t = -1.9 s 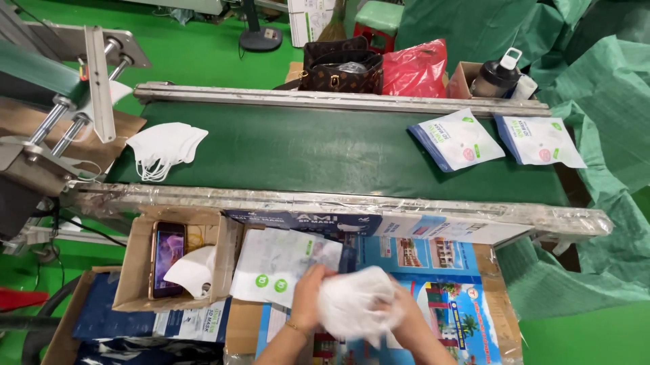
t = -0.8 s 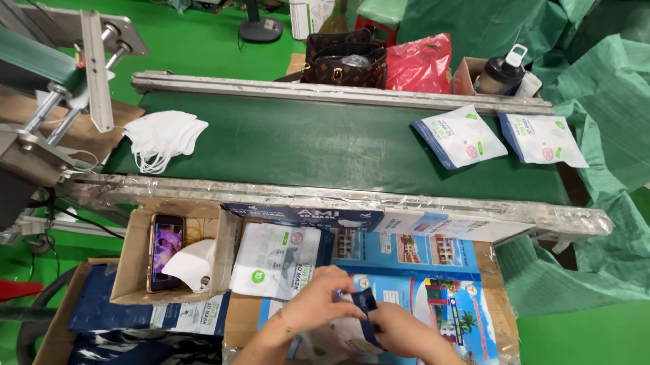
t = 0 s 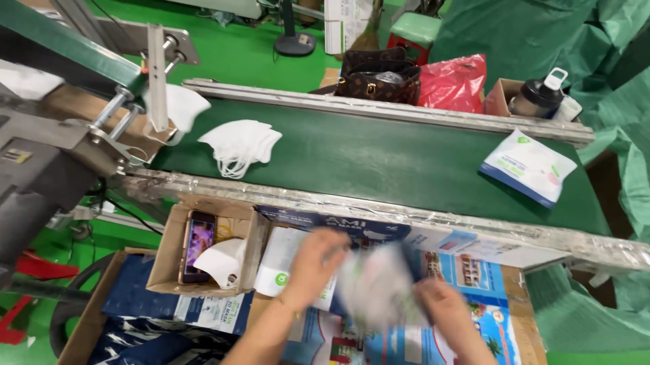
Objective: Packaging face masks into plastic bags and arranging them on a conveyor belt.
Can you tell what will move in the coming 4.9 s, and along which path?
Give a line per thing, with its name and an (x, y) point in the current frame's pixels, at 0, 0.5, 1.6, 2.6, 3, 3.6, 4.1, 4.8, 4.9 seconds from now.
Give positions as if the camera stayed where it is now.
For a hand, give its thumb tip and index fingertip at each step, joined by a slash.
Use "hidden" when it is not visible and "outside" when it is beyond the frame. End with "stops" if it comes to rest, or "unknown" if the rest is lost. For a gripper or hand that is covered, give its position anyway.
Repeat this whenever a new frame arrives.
white and blue plastic mask bag: (378, 287) (496, 148) stops
stack of white face masks: (241, 142) (260, 133) (403, 296) (386, 312) (406, 292) (391, 294) hidden hidden hidden
white and blue plastic mask bag: (286, 264) (286, 264) (286, 264) (341, 259) (351, 273) (361, 319) (360, 331) (368, 327) (368, 326)
left hand: (342, 255)/(341, 245) (267, 156)/(253, 134) (379, 312)/(396, 270) (363, 282)/(354, 282) (376, 301)/(367, 300) (370, 301)/(364, 289) (373, 308)/(369, 303) (372, 308)/(366, 303) (370, 305)/(363, 299)
right hand: (418, 294)/(414, 296) (400, 309)/(393, 299) (388, 316)/(391, 289) (390, 325)/(389, 308) (394, 293)/(398, 286) (394, 323)/(386, 313) (385, 316)/(382, 311) (388, 316)/(388, 312) (389, 314)/(391, 311)

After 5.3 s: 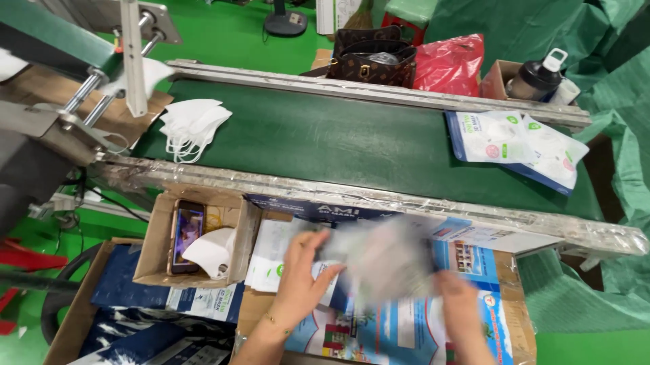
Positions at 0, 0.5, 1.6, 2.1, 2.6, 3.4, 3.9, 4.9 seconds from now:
white and blue plastic mask bag: (388, 264) (581, 188) stops
stack of white face masks: (193, 122) (193, 122) (363, 257) (371, 292) (484, 322) (353, 301) (375, 282) hidden
white and blue plastic mask bag: (284, 255) (284, 255) (284, 255) (284, 255) (289, 256) (316, 255) (325, 279) (345, 322)
left hand: (342, 272)/(334, 246) (339, 279)/(320, 243) (346, 263)/(353, 242) (359, 311)/(368, 255) (333, 272)/(327, 256) (355, 282)/(346, 276) (361, 292)/(357, 287) (361, 276)/(352, 276)
right hand: (436, 282)/(431, 278) (394, 280)/(397, 271) (400, 271)/(386, 250) (362, 309)/(372, 274) (406, 301)/(404, 292) (368, 310)/(367, 288) (374, 305)/(367, 295) (372, 322)/(370, 309)

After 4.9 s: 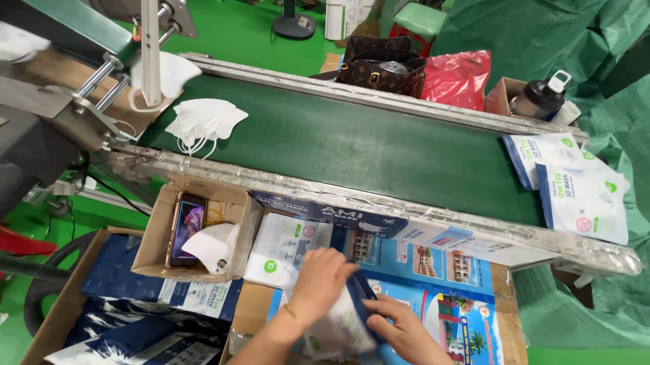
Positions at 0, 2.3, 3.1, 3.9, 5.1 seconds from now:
white and blue plastic mask bag: (343, 319) (591, 194) stops
stack of white face masks: (206, 120) (281, 121) (392, 287) (511, 335) (394, 285)
white and blue plastic mask bag: (289, 248) (289, 248) (289, 248) (297, 245) (348, 262)
left hand: (359, 275)/(350, 274) (273, 141)/(271, 134) (364, 319)/(371, 259) (331, 267)/(330, 252) (364, 294)/(355, 294)
right hand: (367, 321)/(365, 309) (388, 292)/(391, 290) (379, 306)/(389, 273) (416, 303)/(415, 295) (378, 281)/(387, 281)

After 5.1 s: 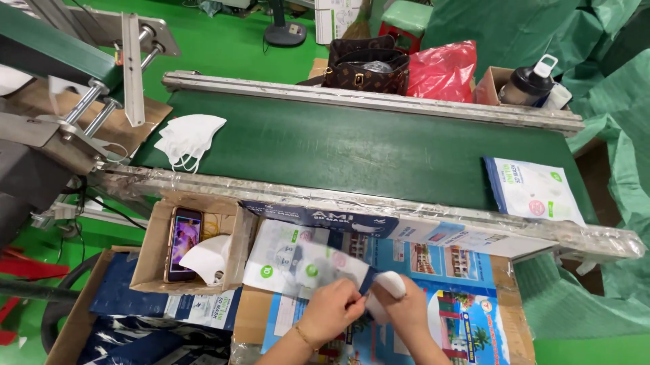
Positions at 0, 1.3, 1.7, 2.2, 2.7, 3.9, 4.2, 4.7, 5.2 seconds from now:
white and blue plastic mask bag: (333, 270) (345, 325) (398, 247) (499, 169) stops
stack of white face masks: (190, 136) (190, 136) (190, 136) (190, 136) (190, 136) (362, 293) (366, 297) (400, 295) (341, 320)
white and blue plastic mask bag: (279, 253) (279, 253) (279, 253) (279, 253) (279, 253) (279, 253) (279, 253) (283, 258) (301, 254)
left hand: (362, 300)/(352, 299) (357, 303)/(346, 298) (319, 262)/(316, 245) (338, 290)/(339, 277) (295, 208)/(296, 197) (371, 319)/(371, 255) (369, 311)/(384, 268) (330, 273)/(329, 265) (348, 268)/(336, 268)
right hand: (377, 285)/(386, 284) (373, 311)/(374, 310) (449, 264)/(433, 269) (377, 295)/(379, 288) (379, 295)/(381, 290) (370, 310)/(393, 261) (376, 307)/(377, 286) (430, 314)/(428, 307) (383, 325)/(380, 300)

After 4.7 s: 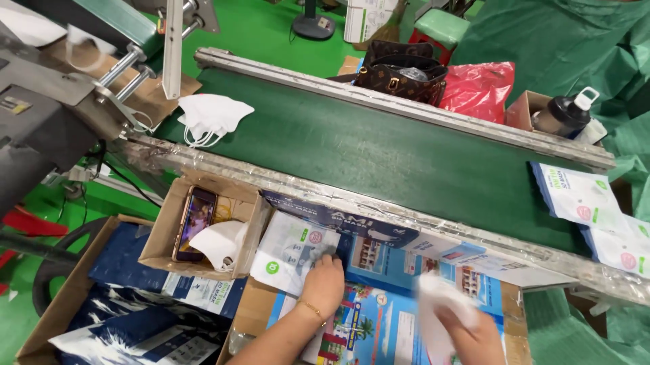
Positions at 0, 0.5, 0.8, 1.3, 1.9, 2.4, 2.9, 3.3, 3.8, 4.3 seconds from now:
stack of white face masks: (445, 312) (372, 327) (378, 308) (392, 301) hidden hidden hidden hidden hidden hidden
white and blue plastic mask bag: (299, 253) (325, 253) (350, 257) (357, 307) (353, 340) (362, 339) (500, 227) (591, 213) stops
stack of white face masks: (213, 115) (213, 115) (213, 115) (213, 115) (213, 115) (213, 115) (213, 115) (213, 115) (213, 115) (274, 110)
left hand: (335, 274)/(335, 265) (357, 272)/(344, 271) (367, 302)/(356, 289) (365, 285)/(362, 258) (369, 310)/(360, 301) (366, 306)/(365, 295) (338, 262)/(335, 240) (348, 318)/(352, 296) (323, 225)/(323, 203) (270, 134)/(273, 117)
right hand: (434, 330)/(432, 323) (385, 334)/(384, 308) (382, 307)/(382, 293) (380, 322)/(377, 318) (380, 337)/(376, 309) (384, 319)/(386, 314) (482, 275)/(462, 264) (374, 293)/(377, 291) (377, 288)/(381, 288) unknown

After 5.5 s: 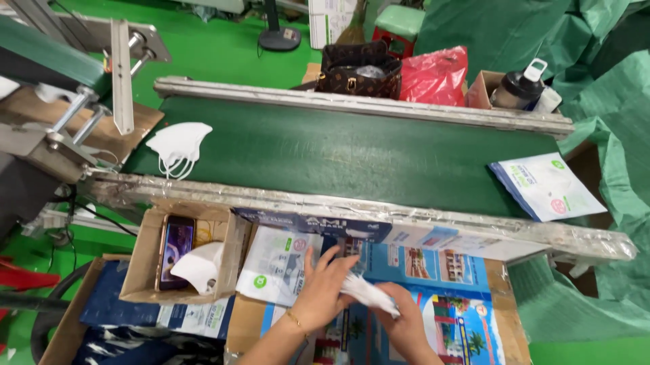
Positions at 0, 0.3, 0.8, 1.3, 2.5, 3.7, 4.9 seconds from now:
stack of white face masks: (370, 294) (371, 297) (370, 289) (423, 340) (377, 290) hidden hidden
white and blue plastic mask bag: (281, 266) (281, 266) (281, 266) (285, 264) (320, 270) (336, 338) (506, 159)
left hand: (356, 300)/(359, 261) (361, 305)/(368, 261) (350, 302)/(362, 264) (326, 283)/(322, 262) (354, 295)/(348, 296) (354, 307)/(348, 306) (293, 265)/(288, 244)
right hand: (372, 306)/(380, 281) (362, 305)/(372, 274) (371, 304)/(376, 271) (402, 318)/(401, 308) (372, 293)/(373, 286) (370, 317)/(370, 313) unknown

